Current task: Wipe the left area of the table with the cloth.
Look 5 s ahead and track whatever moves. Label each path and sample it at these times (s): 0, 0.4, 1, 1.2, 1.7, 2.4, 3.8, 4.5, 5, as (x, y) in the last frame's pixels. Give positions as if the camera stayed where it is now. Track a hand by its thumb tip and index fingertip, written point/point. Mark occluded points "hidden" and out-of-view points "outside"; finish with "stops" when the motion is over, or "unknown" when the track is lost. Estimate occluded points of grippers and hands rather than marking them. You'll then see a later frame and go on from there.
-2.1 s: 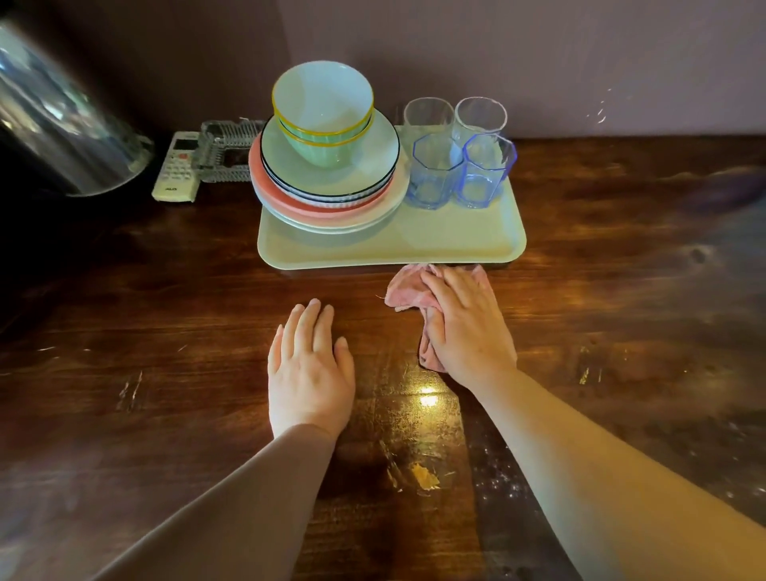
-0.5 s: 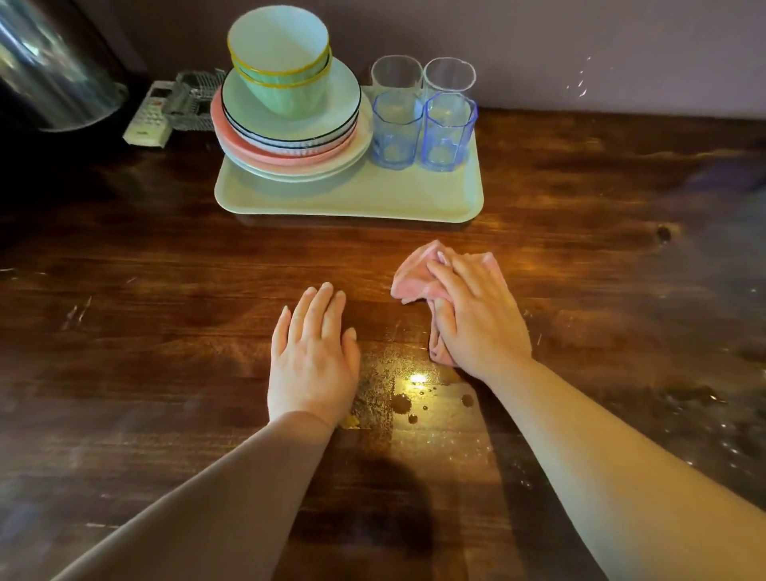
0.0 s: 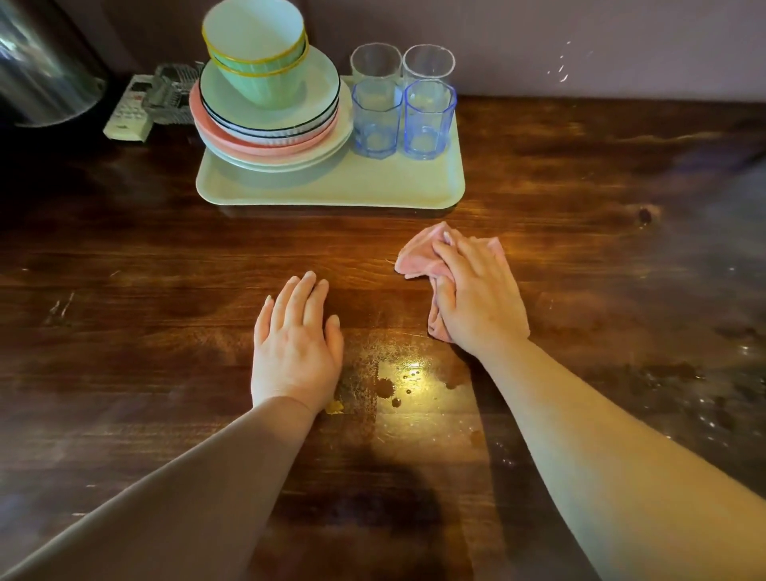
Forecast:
pink cloth: (448, 274) (458, 296) (447, 328) (451, 328) (441, 332) (419, 367) (404, 394) (437, 404) (459, 422)
right hand: (441, 268)/(438, 238) (451, 292)/(447, 261) (443, 323)/(446, 292) (438, 323)/(440, 305) (451, 335)/(441, 306) (426, 372)/(412, 343) (395, 416)/(374, 391) (441, 414)/(418, 386) (455, 440)/(434, 414)

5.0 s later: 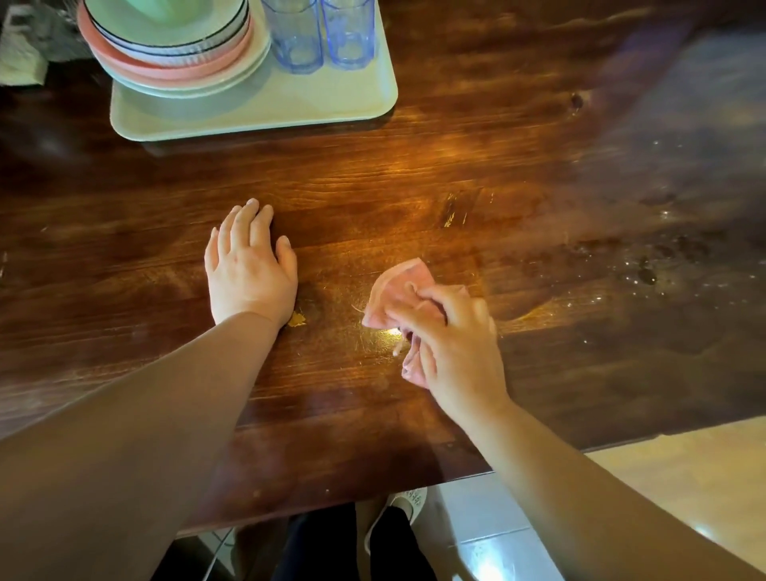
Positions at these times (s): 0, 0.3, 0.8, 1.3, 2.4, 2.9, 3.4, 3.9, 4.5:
pink cloth: (413, 314) (434, 313) (435, 327) (421, 391) (325, 383) (272, 470) (266, 480) (378, 448) (446, 379)
left hand: (278, 234)/(260, 204) (278, 233)/(260, 204) (278, 235)/(260, 204) (278, 235)/(245, 195) (231, 374)/(232, 342) (221, 374)/(230, 345) (221, 374)/(230, 345) (227, 376)/(232, 346) (229, 376)/(232, 346)
right hand: (411, 330)/(390, 311) (441, 318)/(416, 303) (441, 337)/(415, 316) (424, 410)/(400, 384) (325, 404)/(300, 377) (278, 535)/(239, 489) (281, 526)/(245, 503) (395, 478)/(362, 457) (456, 394)/(432, 367)

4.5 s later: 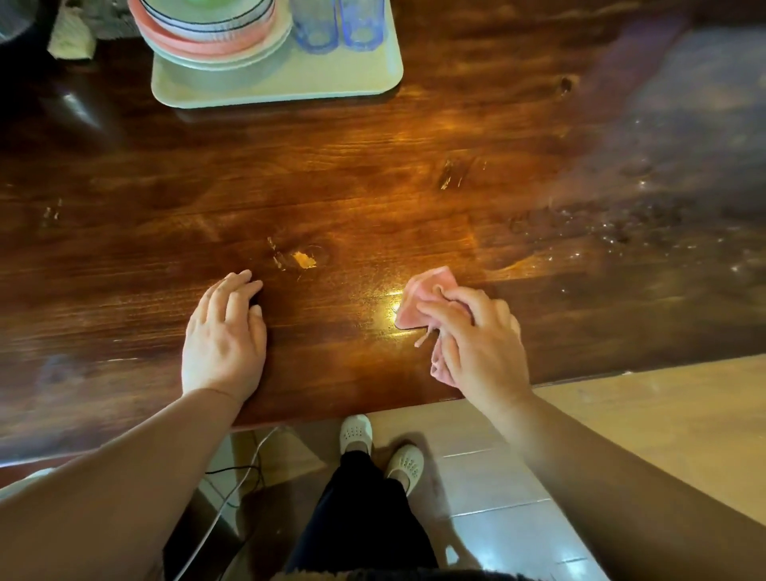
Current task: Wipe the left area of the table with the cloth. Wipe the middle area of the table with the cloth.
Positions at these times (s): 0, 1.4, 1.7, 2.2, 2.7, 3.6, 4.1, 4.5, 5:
pink cloth: (438, 319) (471, 316) (462, 273) (446, 223) (427, 147) (426, 77) (412, 32) (413, 33) (416, 8)
left hand: (249, 308)/(252, 284) (387, 182)/(370, 156) (379, 168)/(372, 153) (376, 177)/(371, 158) (376, 181)/(372, 159) (417, 102)/(418, 81) (421, 114)/(425, 90) (422, 107)/(425, 91) (425, 103)/(426, 89)
right hand: (446, 332)/(426, 307) (481, 351)/(456, 309) (462, 304)/(444, 268) (460, 247)/(430, 221) (436, 152)/(409, 134) (422, 93)/(408, 60) (410, 40)/(397, 14) (410, 36)/(401, 4) (411, 20)/outside

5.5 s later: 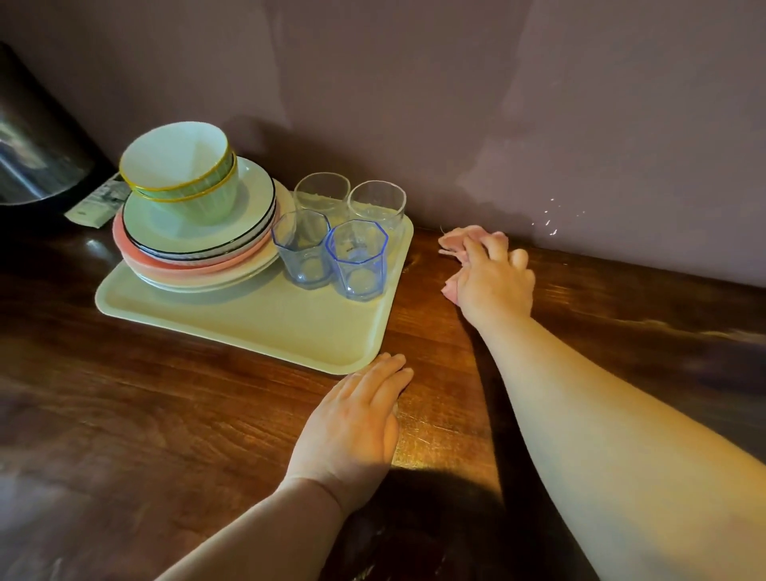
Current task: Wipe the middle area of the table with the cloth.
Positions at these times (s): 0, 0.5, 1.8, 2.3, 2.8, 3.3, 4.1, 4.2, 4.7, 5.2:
pink cloth: (469, 259) (481, 279) (543, 302) (582, 295) (624, 288) (624, 307) (572, 346) (529, 381) (495, 388) (477, 374)
right hand: (454, 270)/(472, 231) (463, 296)/(474, 255) (522, 321)/(537, 276) (568, 306)/(583, 268) (595, 307)/(627, 273) (587, 320)/(618, 285) (536, 362)/(563, 313) (509, 410)/(521, 352) (481, 413)/(489, 354) (462, 398)/(471, 340)

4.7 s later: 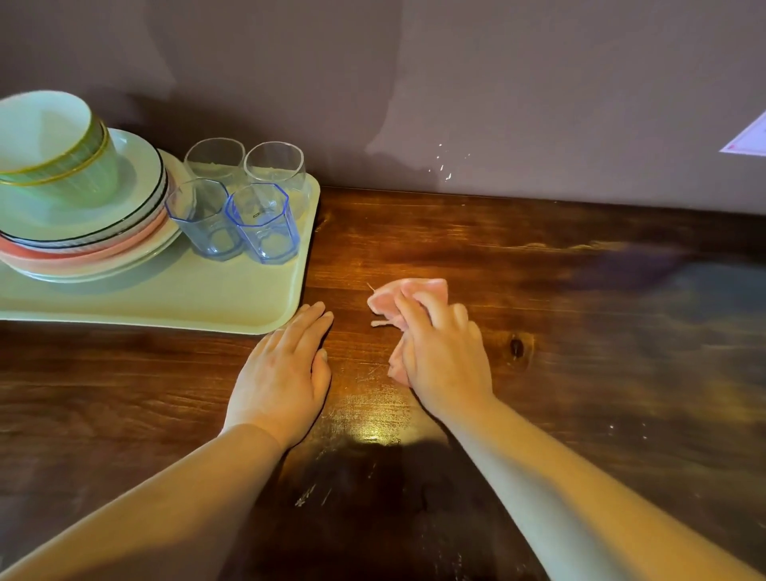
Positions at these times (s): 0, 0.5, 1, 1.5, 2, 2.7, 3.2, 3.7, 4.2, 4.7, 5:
pink cloth: (409, 321) (392, 312) (392, 324) (424, 372) (466, 403) (509, 380) (502, 446) (487, 473) (483, 440) (494, 422) (488, 456)
left hand: (321, 350)/(329, 312) (320, 351)/(326, 314) (320, 351)/(324, 314) (320, 355)/(327, 324) (395, 432)/(399, 394) stops
right hand: (400, 345)/(400, 292) (383, 335)/(382, 282) (378, 344)/(387, 288) (399, 408)/(417, 340) (451, 425)/(459, 373) (504, 386)/(493, 349) (498, 448)/(490, 421) (481, 461)/(484, 463) (480, 444)/(482, 436) (479, 438)/(471, 400) (470, 480)/(472, 431)

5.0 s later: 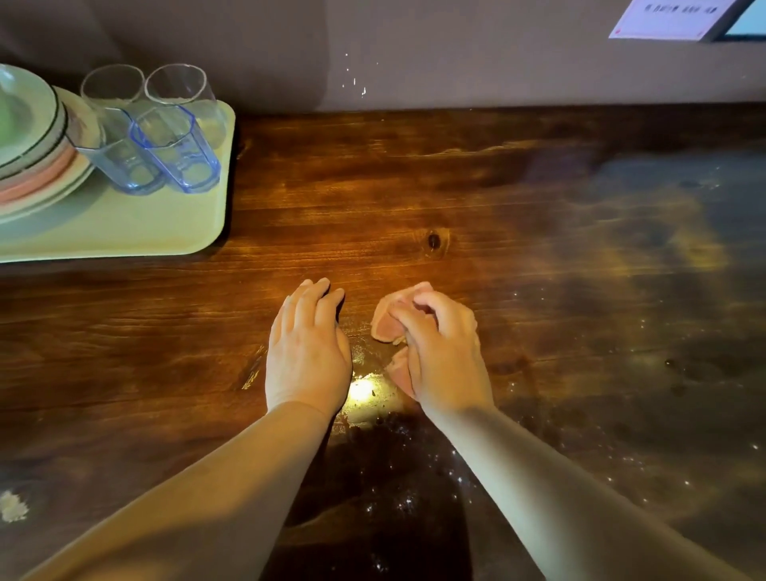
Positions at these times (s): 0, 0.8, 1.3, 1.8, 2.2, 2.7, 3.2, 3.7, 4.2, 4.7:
pink cloth: (410, 332) (370, 381) (333, 374) (316, 368) (332, 385) (353, 403) (392, 465) (421, 474) (435, 456) (441, 443)
left hand: (330, 323)/(332, 293) (284, 367)/(296, 329) (290, 396)/(289, 364) (283, 396)/(287, 353) (292, 393)/(287, 358) (296, 394)/(286, 356) stops
right hand: (399, 355)/(394, 312) (364, 396)/(352, 373) (329, 388)/(314, 370) (296, 381)/(281, 349) (314, 404)/(303, 368) (348, 422)/(338, 396) (375, 491)/(375, 447) (416, 490)/(401, 455) (437, 468)/(421, 439) (440, 462)/(414, 437)

